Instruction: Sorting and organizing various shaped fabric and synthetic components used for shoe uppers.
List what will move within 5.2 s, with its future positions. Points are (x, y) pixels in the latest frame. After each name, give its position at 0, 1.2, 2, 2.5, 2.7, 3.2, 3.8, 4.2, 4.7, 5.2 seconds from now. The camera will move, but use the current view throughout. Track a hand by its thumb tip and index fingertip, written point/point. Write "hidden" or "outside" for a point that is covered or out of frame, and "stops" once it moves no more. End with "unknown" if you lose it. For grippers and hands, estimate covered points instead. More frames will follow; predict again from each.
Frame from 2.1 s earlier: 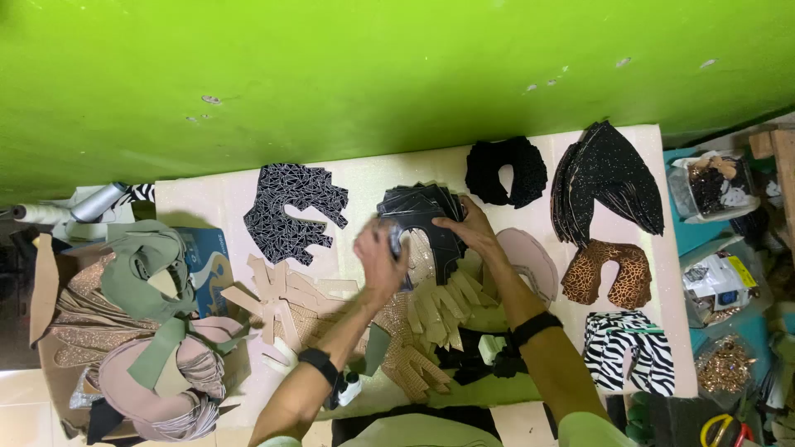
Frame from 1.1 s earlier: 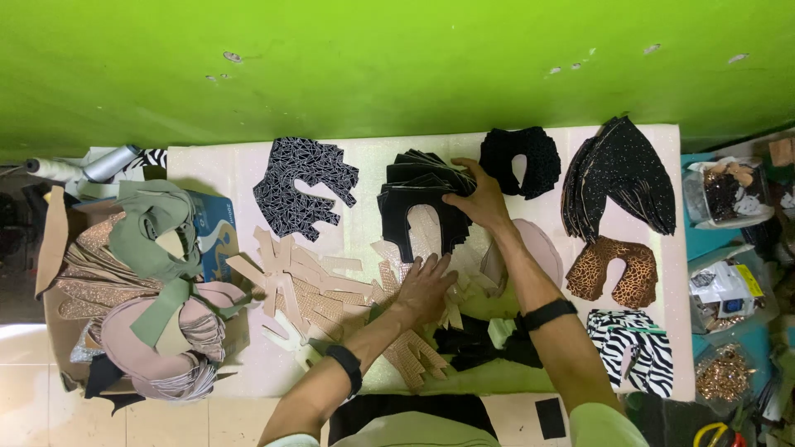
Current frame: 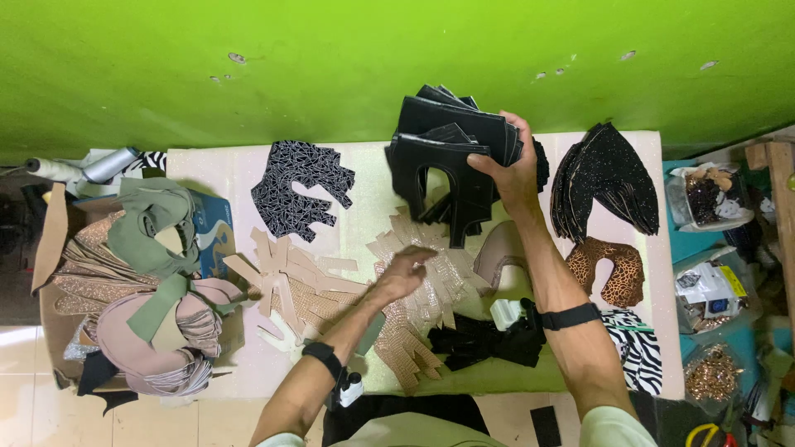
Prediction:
stack of black leather U-shaped uppers: (450, 151) (428, 161) stops
stack of black sequined straps: (487, 341) (487, 341) (489, 334) (501, 344) (508, 347) stops
green fabric piece with beige backing: (370, 333) (370, 333) (370, 333) (355, 333) (356, 333) (310, 332) (133, 288) (123, 281) stops
left hand: (427, 279)/(439, 254) (383, 217)/(356, 210) (383, 310)/(377, 277) (349, 359)/(345, 326) (339, 373)/(334, 342) (267, 371)/(262, 362) (100, 330)/(73, 323) (279, 354)/(278, 343) (269, 326)/(259, 319) (277, 337)/(230, 316)
right hand: (471, 157)/(496, 118) (430, 258)/(459, 235) (473, 369)/(479, 314) (468, 387)/(492, 331) (411, 366)/(423, 341) (328, 341)/(330, 325) (390, 322)/(396, 318) (354, 375)/(375, 335) (285, 335)/(296, 318) (273, 320)/(280, 295)

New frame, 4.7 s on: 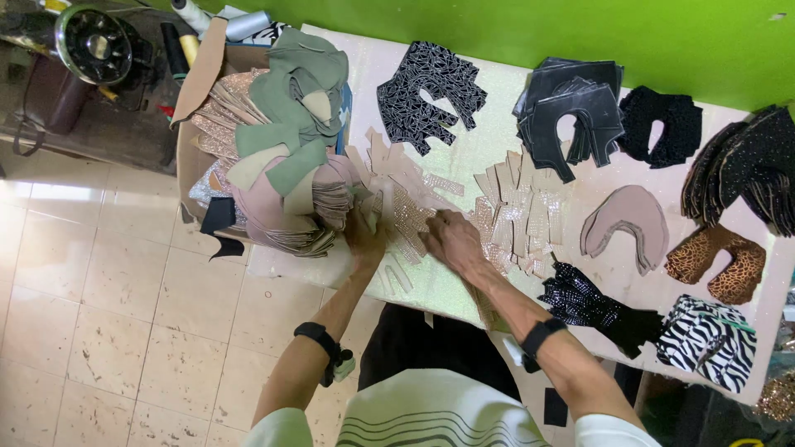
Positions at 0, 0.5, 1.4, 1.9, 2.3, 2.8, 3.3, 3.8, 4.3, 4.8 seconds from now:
cream forked strap: (390, 267) (388, 250) (463, 245) (531, 204) hidden hidden hidden hidden hidden hidden
left hand: (387, 229)/(376, 221) (395, 241)/(356, 209) (459, 239)/(465, 222) (414, 208)/(384, 187) (398, 199)/(394, 194) (448, 245)/(452, 235) (389, 212)/(372, 203) (395, 193)/(388, 192) (416, 185)/(392, 178) (416, 195)/(403, 184)
right hand: (421, 235)/(429, 223) (404, 220)/(413, 199) (459, 263)/(467, 250) (538, 206)/(550, 200) (491, 224)/(488, 219) (484, 208)/(483, 195) (446, 223)/(447, 211) (442, 212)/(443, 204) (511, 280)/(516, 272) (500, 286)/(511, 275)

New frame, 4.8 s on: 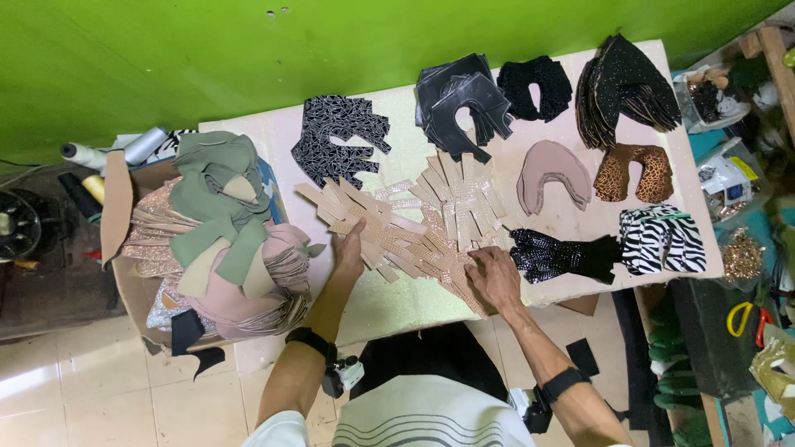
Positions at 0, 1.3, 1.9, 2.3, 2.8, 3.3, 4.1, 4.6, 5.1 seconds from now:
bunch of beige forked straps: (363, 223) (377, 278) (381, 280) (379, 287) (381, 277) (385, 282) (391, 275) (373, 269) (380, 274)
left hand: (363, 222)/(348, 217) (376, 285)/(363, 270) (379, 292)/(372, 271) (369, 291)/(361, 272) (370, 279)/(379, 271) (368, 286)/(377, 275) (362, 268)/(378, 256) stops
right hand: (468, 268)/(474, 254) (469, 268)/(465, 258) (399, 259)/(402, 248) (433, 216)/(429, 211) (468, 234)/(466, 220) (448, 297)/(448, 267) (408, 259)/(404, 246) (400, 281)/(393, 267) (424, 267)/(420, 263)

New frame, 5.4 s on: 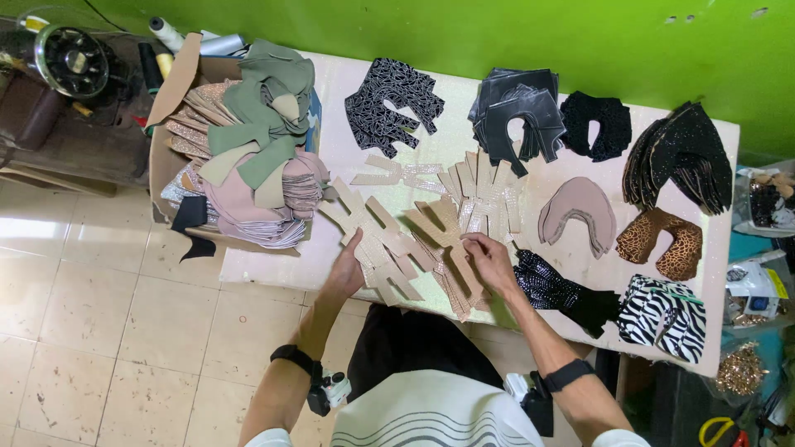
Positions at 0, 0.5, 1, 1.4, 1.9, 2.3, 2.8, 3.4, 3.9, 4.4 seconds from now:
bunch of beige forked straps: (375, 243) (392, 251) (389, 259) (389, 256) (400, 249) (400, 256) (384, 261) (402, 249) (396, 239) (394, 241)
left hand: (358, 231)/(379, 231) (388, 241)/(399, 240) (383, 260)/(382, 240) (379, 259)/(380, 242) (397, 247)/(394, 230) (397, 244)/(404, 235) (383, 253)/(382, 240) (402, 248)/(402, 227) (369, 219)/(383, 208) (391, 235)/(389, 219)
right hand: (465, 244)/(460, 241) (412, 260)/(419, 249) (494, 203)/(494, 195) (503, 176)/(505, 158) (418, 255)/(422, 263) (486, 215)/(500, 195) (485, 228)/(492, 222) (420, 281)/(424, 268) (459, 250)/(457, 248) (509, 187)/(517, 177)

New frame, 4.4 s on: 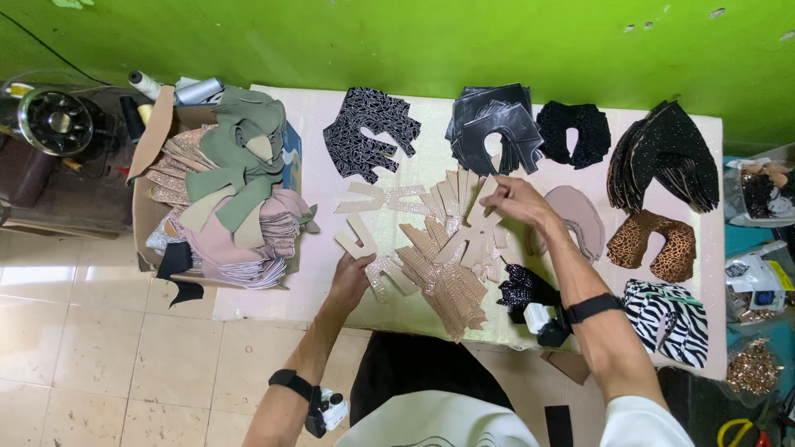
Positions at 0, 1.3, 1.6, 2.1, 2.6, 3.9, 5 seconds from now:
bunch of rose-gold textured straps: (445, 278) (445, 278) (445, 278) (445, 278) (441, 273) (362, 291) (338, 295)
pale glittery forked strap: (384, 199) (396, 194) (379, 203) (444, 224) hidden hidden hidden
left hand: (371, 255)/(370, 239) (382, 216)/(381, 189) (387, 215)/(387, 205) (435, 227)/(435, 194) (410, 293)/(417, 296) (357, 288)/(367, 286) (341, 298)/(343, 285)
right hand: (481, 199)/(490, 188) (503, 216)/(496, 215) (468, 206)/(452, 185) (459, 232)/(453, 229) (472, 285)/(478, 268) (376, 291)/(384, 293) (380, 254)/(396, 242)

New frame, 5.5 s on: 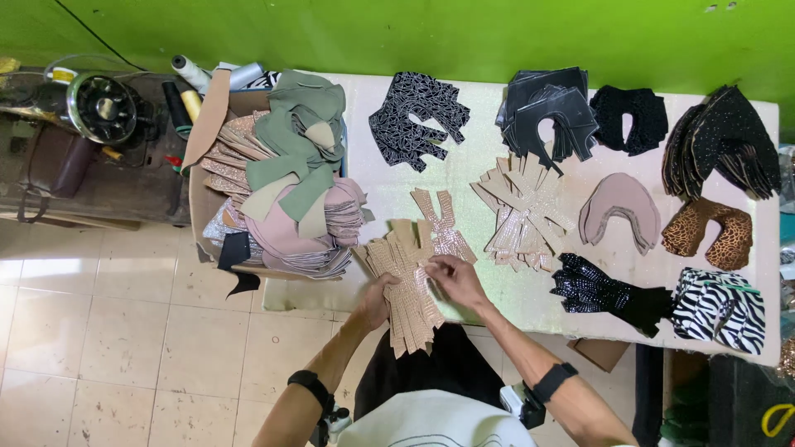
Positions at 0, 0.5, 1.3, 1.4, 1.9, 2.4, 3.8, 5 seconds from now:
left hand: (398, 279)/(408, 277) (408, 281)/(407, 268) (399, 301)/(412, 284) (402, 302)/(416, 283) (408, 296)/(427, 285) (407, 273)/(422, 261) (401, 283)/(405, 274) (413, 291)/(415, 275)
right hand: (429, 271)/(430, 263) (428, 284)/(436, 273) (425, 257)/(426, 273) (423, 262)/(422, 267) (448, 229)/(447, 227) (440, 261)/(444, 247) (450, 233)/(458, 223) (439, 273)/(438, 266)

